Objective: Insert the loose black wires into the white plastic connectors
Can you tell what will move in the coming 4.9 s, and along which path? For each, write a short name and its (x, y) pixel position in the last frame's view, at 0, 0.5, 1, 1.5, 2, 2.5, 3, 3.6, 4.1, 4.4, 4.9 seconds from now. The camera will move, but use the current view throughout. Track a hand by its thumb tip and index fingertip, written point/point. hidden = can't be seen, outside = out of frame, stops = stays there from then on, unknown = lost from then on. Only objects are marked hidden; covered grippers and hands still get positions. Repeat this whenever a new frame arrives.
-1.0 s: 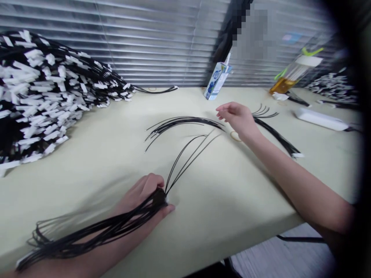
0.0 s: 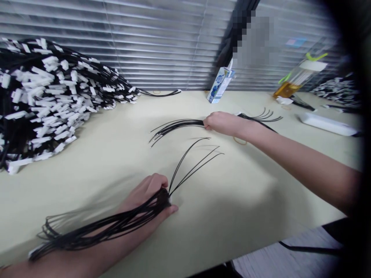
single black wire: (183, 121) (180, 101) (205, 169) (189, 156) (190, 155) (219, 179) (215, 199) (219, 187) (219, 190) (219, 195) (222, 195)
right hand: (210, 128)/(212, 129) (206, 128)/(207, 131) (179, 195)/(174, 197) (178, 196)/(178, 200) (178, 196)/(178, 201) (175, 196)/(174, 198) (172, 199)/(172, 202) (175, 194)/(172, 198) (175, 195)/(172, 198) (176, 196)/(173, 201) (174, 200)/(175, 203)

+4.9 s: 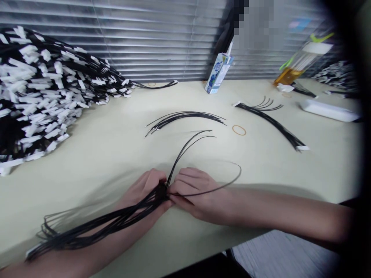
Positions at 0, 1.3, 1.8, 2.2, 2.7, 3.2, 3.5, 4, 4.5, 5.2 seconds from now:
single black wire: (220, 188) (192, 150) (192, 150) (192, 150) (192, 150) (192, 150) hidden hidden hidden hidden
single black wire: hidden (201, 110) (225, 147) (200, 166) (216, 185) (213, 180) (234, 172) (201, 167) stops
single black wire: hidden hidden hidden hidden hidden hidden hidden hidden (194, 114) (195, 90)
right hand: (171, 194)/(173, 197) (236, 115)/(233, 116) (183, 175)/(184, 174) (172, 191)/(176, 197) (173, 192)/(176, 199) (173, 198)/(171, 200) (173, 179)/(173, 182) (227, 118)/(229, 120) (228, 125)/(229, 126) (216, 130)/(213, 131)

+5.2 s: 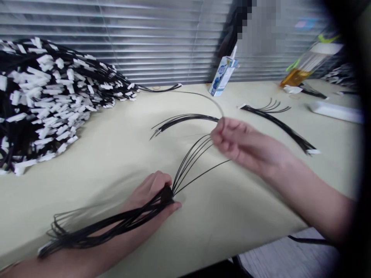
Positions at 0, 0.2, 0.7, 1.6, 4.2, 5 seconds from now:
single black wire: (200, 94) (181, 162) (172, 155) (229, 239) (230, 204) (222, 208)
right hand: (222, 133)/(219, 134) (180, 206)/(184, 208) (176, 196)/(175, 198) (177, 199)/(178, 204) (181, 192)/(176, 195) (179, 194)/(176, 198)

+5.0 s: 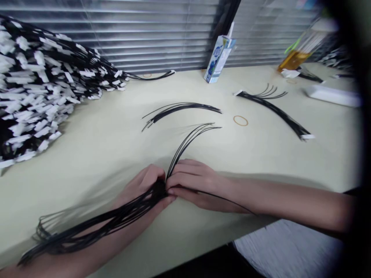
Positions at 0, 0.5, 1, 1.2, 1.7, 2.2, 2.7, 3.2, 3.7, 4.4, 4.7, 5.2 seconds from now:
single black wire: (217, 197) (206, 123) (202, 162) stops
single black wire: hidden hidden hidden hidden hidden (183, 104) (212, 50) (222, 167) (216, 171) (234, 214) (229, 206) (223, 200)
right hand: (172, 188)/(169, 191) (249, 77)/(232, 87) (222, 109)/(218, 111) (223, 106)/(220, 107) (222, 109)/(216, 109) (225, 103)/(218, 107) (221, 91)/(211, 99) (173, 190)/(167, 191) (173, 187)/(169, 191) (178, 187)/(171, 191) (183, 188)/(168, 193) (177, 190)/(170, 195)

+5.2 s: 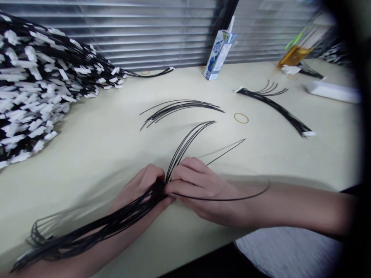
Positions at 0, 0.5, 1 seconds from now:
single black wire: (225, 200) (226, 213) (218, 186)

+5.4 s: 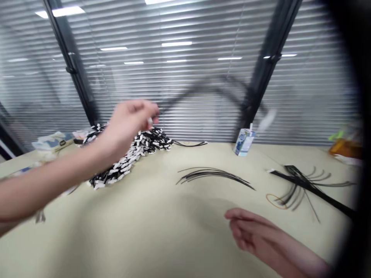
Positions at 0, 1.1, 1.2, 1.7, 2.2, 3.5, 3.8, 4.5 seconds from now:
black wire harness with white connectors: (212, 83) (169, 224) (176, 224) (179, 229) (180, 224) (181, 230) (183, 233) (189, 243)
single black wire: hidden hidden hidden hidden hidden hidden (215, 170) (214, 161)
left hand: (157, 108)/(159, 115) (188, 252)/(189, 232) (191, 262)/(193, 237) (173, 256)/(186, 249) (173, 238)/(183, 240) (170, 242)/(185, 245) (174, 247)/(187, 248) (176, 247)/(200, 258)

